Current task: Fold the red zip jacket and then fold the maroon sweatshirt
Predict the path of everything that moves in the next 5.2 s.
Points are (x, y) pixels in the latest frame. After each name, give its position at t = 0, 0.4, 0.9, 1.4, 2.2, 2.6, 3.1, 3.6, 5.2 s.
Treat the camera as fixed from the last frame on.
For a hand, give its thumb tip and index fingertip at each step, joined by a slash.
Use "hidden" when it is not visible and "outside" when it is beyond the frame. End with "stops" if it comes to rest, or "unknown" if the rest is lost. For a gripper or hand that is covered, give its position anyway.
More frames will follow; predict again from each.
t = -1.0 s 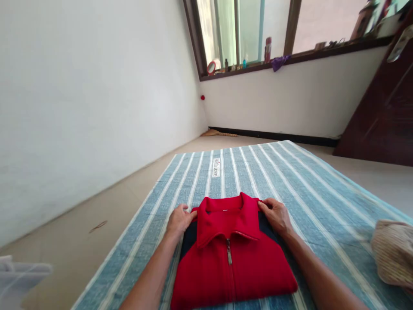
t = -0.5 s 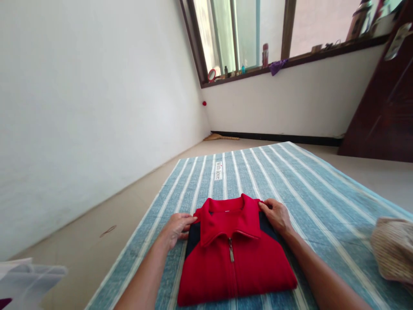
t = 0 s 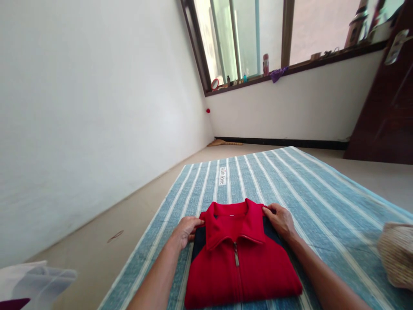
red zip jacket: (239, 253) (239, 253) (239, 250) (238, 248) (237, 246) (237, 243) (236, 250) (236, 252) (233, 245)
right hand: (264, 207)/(264, 213) (264, 207)/(264, 213) (264, 207)/(264, 214) (262, 207)/(264, 214) (265, 218)/(276, 228) (266, 218)/(275, 227) (268, 219)/(278, 237) (270, 229)/(282, 239) (274, 232)/(282, 235)

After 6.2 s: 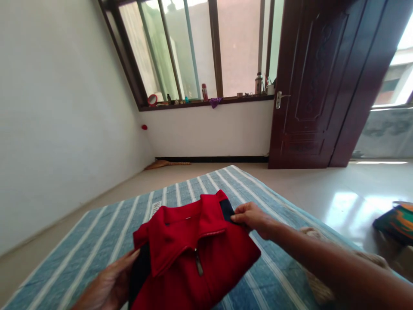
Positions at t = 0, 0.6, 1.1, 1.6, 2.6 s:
red zip jacket: (192, 254) (230, 182) stops
left hand: (136, 259)/(142, 245) (205, 180)/(206, 180) (212, 183)/(212, 183) (213, 180)/(210, 176) (234, 186)/(226, 181)
right hand: (232, 220)/(237, 221) (243, 169)/(247, 166) (246, 175)/(249, 174) (245, 169)/(247, 169) (233, 176)/(235, 178)

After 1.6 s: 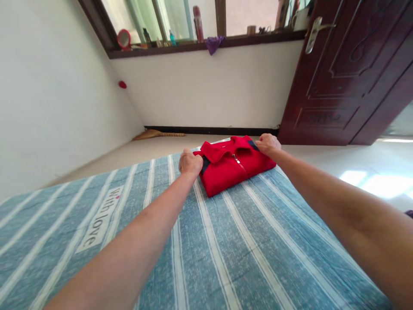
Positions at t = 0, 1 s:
left hand: (202, 157)/(198, 152) (235, 168)/(223, 160)
right hand: (253, 143)/(256, 144) (234, 152)/(236, 156)

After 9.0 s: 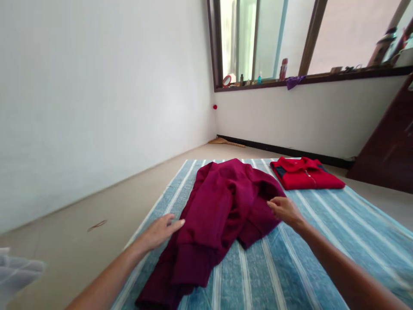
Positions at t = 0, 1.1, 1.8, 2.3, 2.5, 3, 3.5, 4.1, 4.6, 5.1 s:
maroon sweatshirt: (223, 211) (215, 214) (230, 228) (235, 241) (234, 242) (240, 245) (241, 248) (241, 242) stops
left hand: (183, 220)/(177, 218) (178, 255)/(177, 246) (169, 248)/(176, 237) (180, 299)/(179, 273) (180, 301)/(179, 272) (185, 306)/(183, 285) (174, 295)/(162, 285) (220, 290)/(211, 261) (214, 281)/(213, 274) (141, 246)/(142, 250)
right hand: (268, 202)/(270, 207) (275, 210)/(279, 213) (272, 200)/(281, 206) (282, 262)/(295, 277) (285, 262)/(298, 274) (301, 279)/(297, 250) (301, 273)/(303, 246) (261, 295)/(255, 281) stops

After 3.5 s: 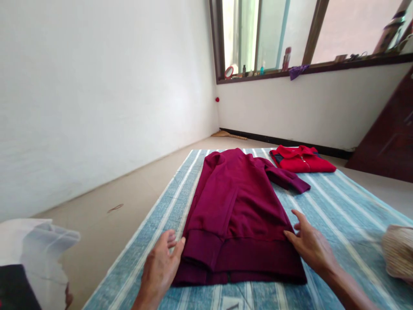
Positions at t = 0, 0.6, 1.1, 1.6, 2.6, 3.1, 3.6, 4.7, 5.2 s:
maroon sweatshirt: (239, 211) (239, 209) (239, 208) (238, 208) (225, 210) (227, 210) (227, 210) (230, 207) (231, 207)
left hand: (188, 239)/(179, 234) (222, 239)/(215, 222) (218, 233)/(217, 230) (161, 208)/(162, 212) (159, 215)/(159, 217) (163, 219)/(162, 216) (125, 195)/(124, 187) (177, 210)/(182, 208) (164, 276)/(176, 255)
right hand: (285, 229)/(290, 212) (253, 243)/(249, 236) (254, 244)/(249, 236) (254, 243)/(249, 236) (253, 244)/(250, 237) (252, 267)/(247, 253) (251, 267)/(247, 255) (253, 268)/(249, 255) (259, 272)/(247, 264)

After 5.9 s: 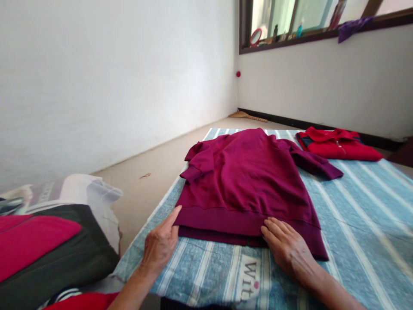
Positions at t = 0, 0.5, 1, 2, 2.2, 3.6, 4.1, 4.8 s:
maroon sweatshirt: (250, 183) (243, 183) (242, 181) (242, 174) (241, 174) (240, 180) (239, 181) (245, 183)
left hand: (173, 225)/(179, 208) (169, 236)/(176, 223) (214, 216)/(215, 207) (253, 215)/(253, 196) (253, 213)/(253, 196) (253, 219)/(253, 199) (254, 219)/(253, 199) (255, 222)/(253, 198)
right hand: (273, 237)/(261, 230) (272, 247)/(257, 238) (309, 218)/(304, 211) (319, 223)/(317, 214) (311, 211)/(314, 206) (310, 211)/(317, 207) (309, 216)/(307, 212) (318, 219)/(315, 208)

